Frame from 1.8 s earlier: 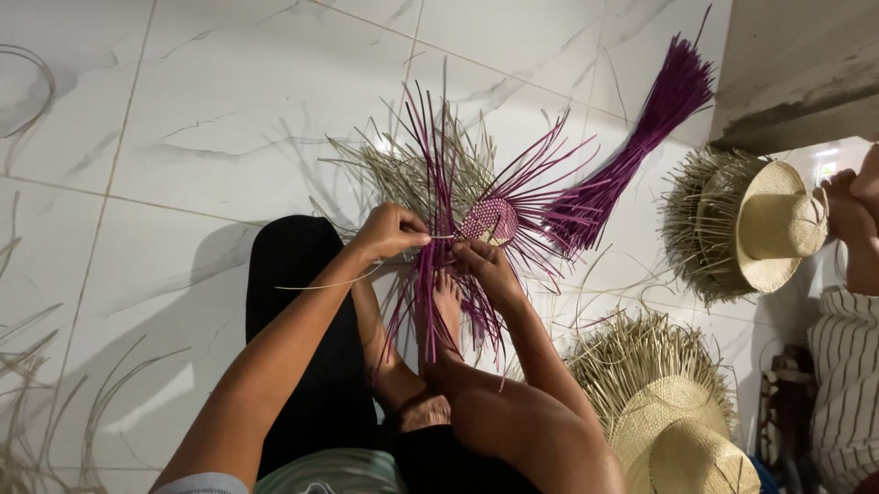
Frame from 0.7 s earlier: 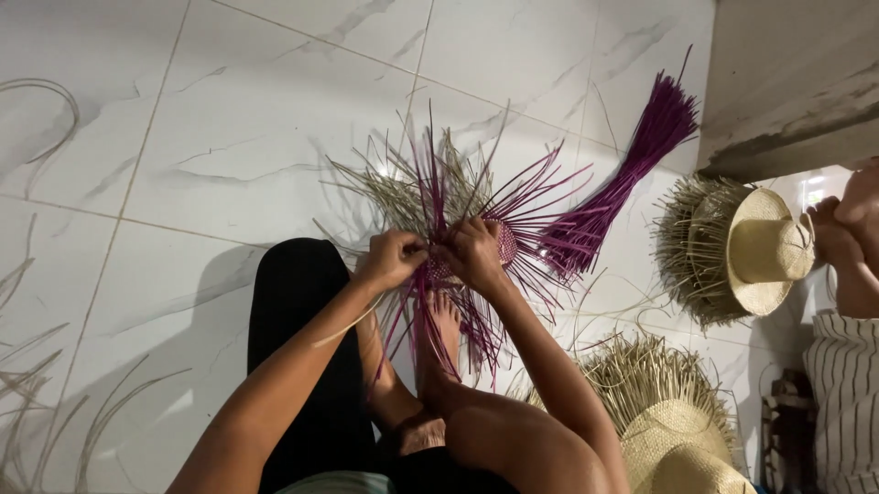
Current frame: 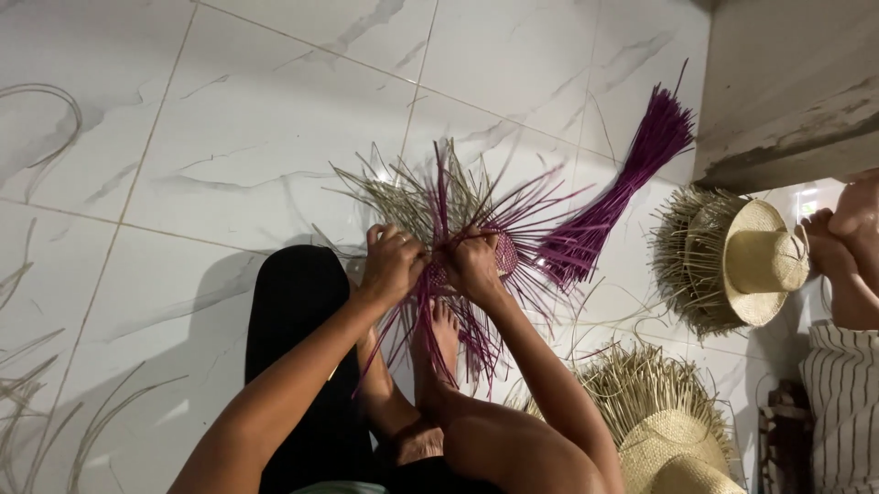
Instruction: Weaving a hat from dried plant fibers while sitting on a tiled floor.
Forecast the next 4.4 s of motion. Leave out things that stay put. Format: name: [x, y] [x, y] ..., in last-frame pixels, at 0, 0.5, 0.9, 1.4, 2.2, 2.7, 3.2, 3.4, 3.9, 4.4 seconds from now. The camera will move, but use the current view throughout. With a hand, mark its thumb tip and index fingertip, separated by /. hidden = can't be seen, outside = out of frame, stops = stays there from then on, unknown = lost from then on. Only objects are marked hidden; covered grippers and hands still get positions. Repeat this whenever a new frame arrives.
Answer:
left hand: [428, 260]/[422, 255] [435, 259]/[439, 255] [444, 263]/[444, 255] [441, 265]/[443, 258] [444, 263]/[441, 266] [443, 262]/[431, 269] [452, 261]/[442, 269] [447, 259]/[443, 266] [457, 260]/[448, 253] [446, 255]/[425, 270]
right hand: [436, 255]/[445, 254] [441, 259]/[451, 259] [449, 248]/[455, 249] [453, 253]/[452, 253] [449, 259]/[455, 256] [454, 262]/[454, 266] [452, 252]/[460, 252] [453, 268]/[456, 273] [453, 261]/[455, 256] [430, 282]/[432, 282]

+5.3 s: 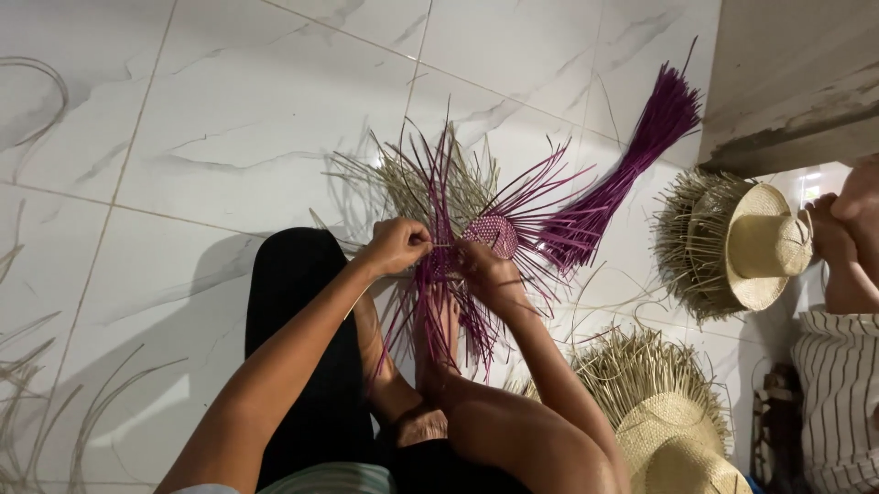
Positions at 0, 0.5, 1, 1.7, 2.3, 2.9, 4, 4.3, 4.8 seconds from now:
right hand: [454, 260]/[450, 242] [435, 242]/[452, 238] [443, 238]/[445, 241] [441, 252]/[446, 255] [446, 251]/[451, 257] [444, 255]/[447, 259] [450, 233]/[453, 233] [447, 236]/[453, 235] [454, 267]/[451, 271]

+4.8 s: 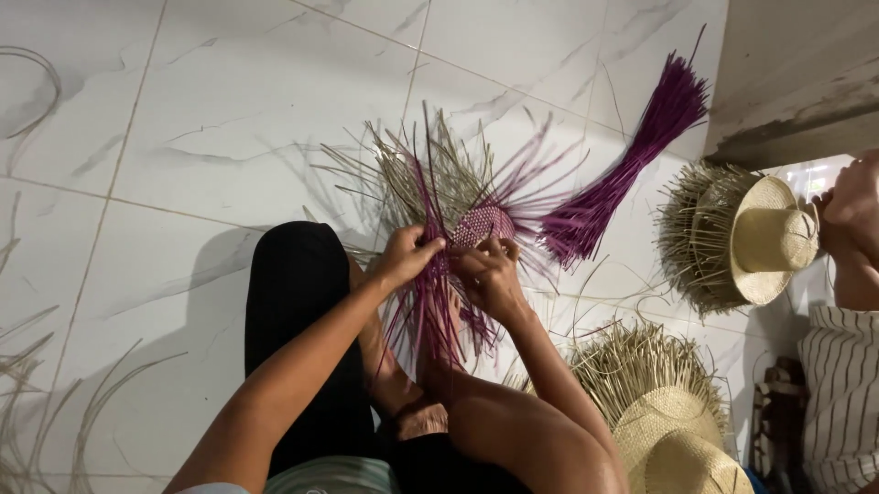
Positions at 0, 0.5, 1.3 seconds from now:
right hand: [455, 264]/[452, 269] [449, 240]/[445, 232] [455, 250]/[462, 261]

